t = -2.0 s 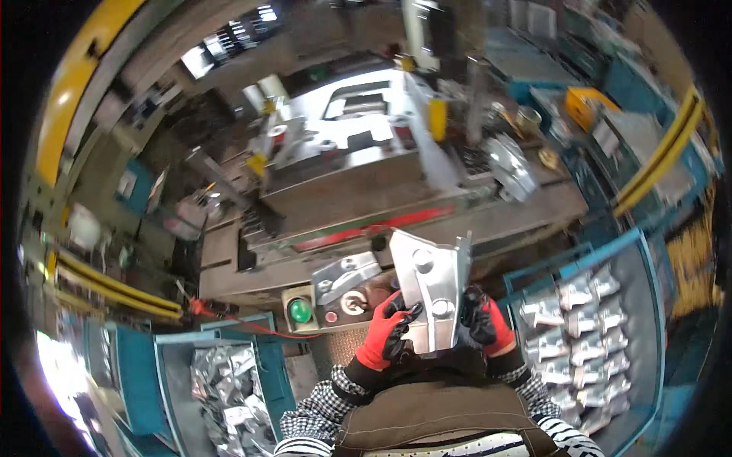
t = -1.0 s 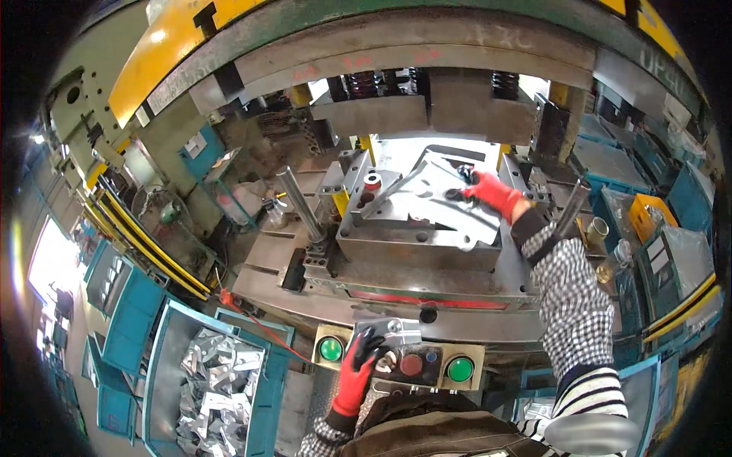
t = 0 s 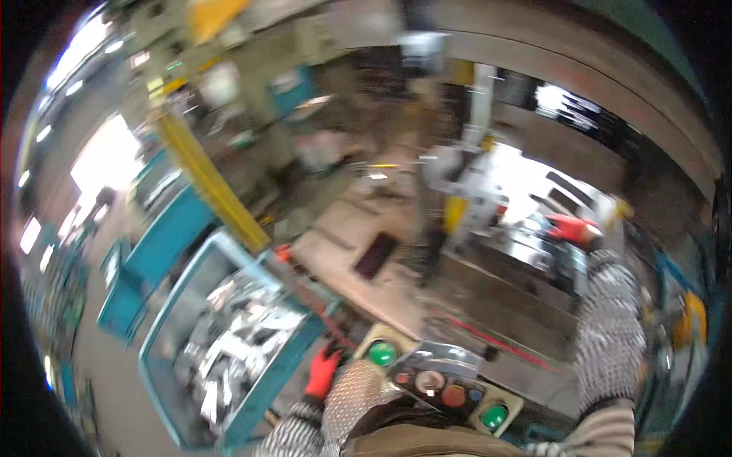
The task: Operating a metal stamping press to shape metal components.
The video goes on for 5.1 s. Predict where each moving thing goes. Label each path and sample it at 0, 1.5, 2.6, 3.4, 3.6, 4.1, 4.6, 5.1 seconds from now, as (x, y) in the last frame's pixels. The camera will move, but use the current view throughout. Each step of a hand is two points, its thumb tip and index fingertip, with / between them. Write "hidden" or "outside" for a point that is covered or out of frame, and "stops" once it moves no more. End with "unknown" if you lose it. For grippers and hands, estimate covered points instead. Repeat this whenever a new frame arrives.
stamped silver metal bracket: (526, 238) (547, 242) hidden (536, 231) (537, 231) (525, 232) (450, 371) (452, 355)
left hand: (340, 351)/(338, 340) (383, 343)/(384, 326) (381, 341)/(383, 327) (536, 224)/(540, 201) (536, 215)/(535, 197) (477, 206)/(495, 182) (414, 366)/(421, 350) (424, 354)/(419, 331)
right hand: (557, 233)/(553, 221) (492, 419)/(509, 410) (490, 419)/(507, 411) (517, 437)/(513, 440) (523, 450)/(520, 452) (619, 397)/(634, 396) (622, 386)/(634, 385) (623, 389)/(639, 386)

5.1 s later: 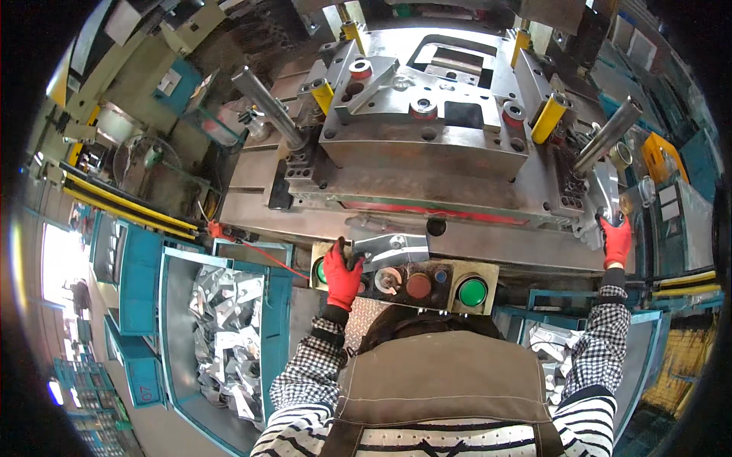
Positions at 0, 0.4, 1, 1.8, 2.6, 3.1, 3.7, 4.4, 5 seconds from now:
stamped silver metal bracket: (606, 200) (619, 236) (436, 87) (422, 96) (422, 96) (422, 96) (422, 96) (415, 88) (358, 178)
left hand: (361, 260)/(342, 240) (353, 254)/(346, 238) (323, 274)/(314, 260) (319, 275)/(300, 264) (393, 263)/(392, 259) (391, 261)/(389, 259) (318, 259)/(318, 258) (384, 75)/(376, 57) (281, 180)/(287, 158)
right hand: (602, 217)/(620, 211) (627, 268)/(633, 251) (475, 74)/(479, 73) (475, 196)/(485, 181) (471, 291)/(492, 289) (470, 292)/(491, 289) (476, 296)/(497, 293) (519, 308)/(529, 304) (599, 224)/(615, 221)

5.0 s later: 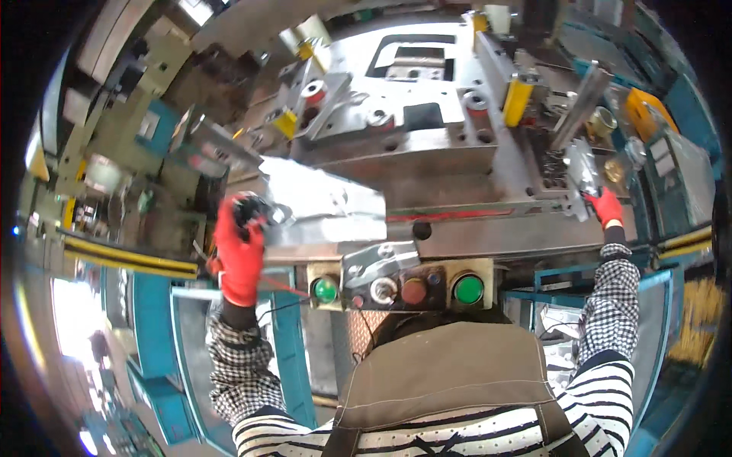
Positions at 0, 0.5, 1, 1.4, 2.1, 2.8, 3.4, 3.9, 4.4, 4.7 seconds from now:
stamped silver metal bracket: (320, 208) (379, 258) (380, 259) (377, 262) stops
stamped silver metal bracket: (583, 174) (583, 172) (614, 208) (450, 119) (382, 104) (371, 101) stops
left hand: (253, 223)/(253, 202) (345, 279)/(336, 267) (348, 278)/(337, 260) (346, 280)/(333, 263) (305, 324)/(294, 316) (324, 296)/(314, 289) (317, 294)/(306, 287) (320, 292)/(311, 284) (299, 233)/(299, 229) (329, 99)/(310, 84)
right hand: (586, 194)/(603, 187) (588, 183)/(604, 171) (636, 250)/(639, 233) (495, 118)/(488, 103) (416, 91)/(413, 92) (468, 301)/(492, 287) (462, 294)/(486, 285) (464, 295)/(488, 287) (469, 298)/(489, 285) (486, 297)/(501, 283)

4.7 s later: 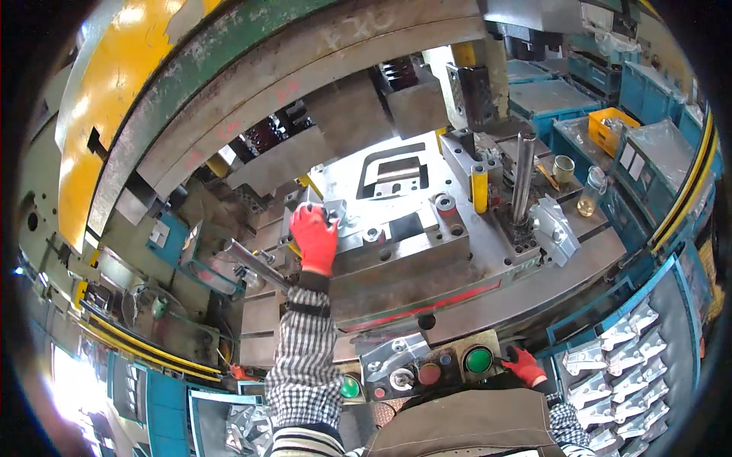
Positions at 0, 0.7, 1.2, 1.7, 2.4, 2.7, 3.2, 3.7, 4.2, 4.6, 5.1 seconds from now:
stamped silver metal bracket: (368, 216) (371, 213) (316, 330) (398, 346) (397, 354) stops
stamped silver metal bracket: (555, 230) (555, 230) (556, 229) (571, 222) (443, 224) (384, 208) (374, 217) stops
left hand: (337, 220)/(320, 208) (339, 208)/(325, 200) (268, 345)/(265, 329) (374, 367)/(364, 356) (373, 367)/(355, 355) (373, 368)/(356, 356) (375, 369)/(358, 358) (346, 388)/(323, 381) (351, 390)/(342, 384) stops
right hand: (502, 363)/(514, 347) (580, 244)/(594, 223) (572, 245)/(583, 230) (592, 227)/(603, 217) (497, 212)/(488, 198) (426, 160)/(421, 167) (394, 208)/(400, 200) (497, 340)/(503, 325) (486, 363)/(508, 343) stops

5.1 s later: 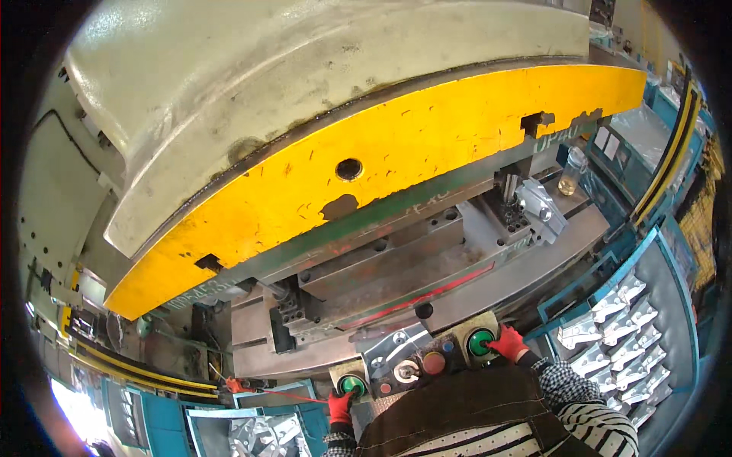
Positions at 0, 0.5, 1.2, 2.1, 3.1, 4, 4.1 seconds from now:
stamped silver metal bracket: (358, 213) (358, 213) (355, 208) (401, 340) (400, 347) stops
stamped silver metal bracket: (540, 209) (540, 209) (540, 209) (537, 203) (571, 212) (362, 212) (365, 212)
left hand: (351, 391)/(344, 387) (294, 330)/(285, 322) (311, 208)/(299, 196) (373, 366)/(363, 352) (373, 361)/(360, 353) (348, 384)/(331, 375) (345, 386)/(329, 377)
right hand: (485, 346)/(502, 325) (483, 345)/(498, 326) (565, 282)/(574, 271) (550, 216)/(557, 201) (604, 235)/(600, 225) (388, 187)/(384, 189) (387, 190)/(384, 189)

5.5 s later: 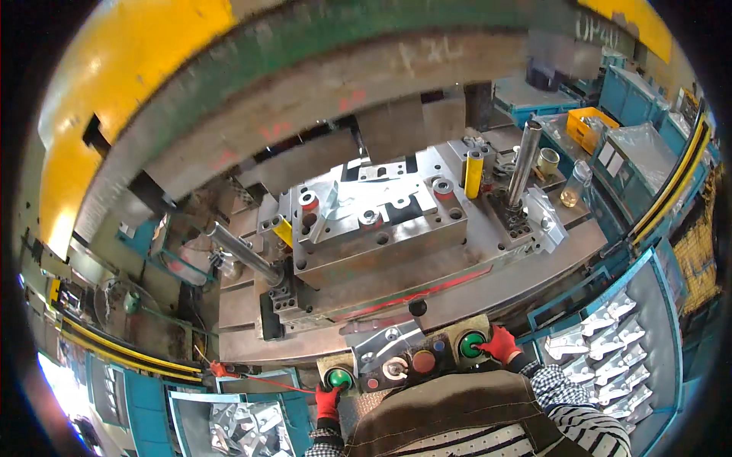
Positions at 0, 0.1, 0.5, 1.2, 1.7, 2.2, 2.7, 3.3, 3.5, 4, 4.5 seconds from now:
stamped silver metal bracket: (364, 203) (364, 203) (364, 203) (364, 203) (356, 202) (320, 242) (391, 341) stops
stamped silver metal bracket: (544, 218) (544, 218) (544, 218) (544, 218) (544, 218) (540, 215) (542, 211) (576, 222) (547, 254) (377, 188) (367, 199)
left hand: (341, 386)/(325, 382) (339, 385)/(324, 381) (336, 384)/(324, 379) (294, 285)/(281, 273) (327, 194)/(315, 183) (261, 268)/(253, 249) (357, 366)/(348, 353) (362, 369)/(344, 355) (364, 368)/(347, 355) (364, 364)/(347, 350) (368, 363)/(351, 348)
right hand: (475, 347)/(492, 326) (475, 347)/(492, 327) (475, 347)/(494, 327) (477, 343)/(491, 326) (521, 333)/(529, 324) (551, 225)/(565, 211) (547, 217)/(562, 201) (601, 238)/(597, 226) (573, 250)/(573, 221) (410, 168)/(407, 161) (385, 185)/(382, 182)

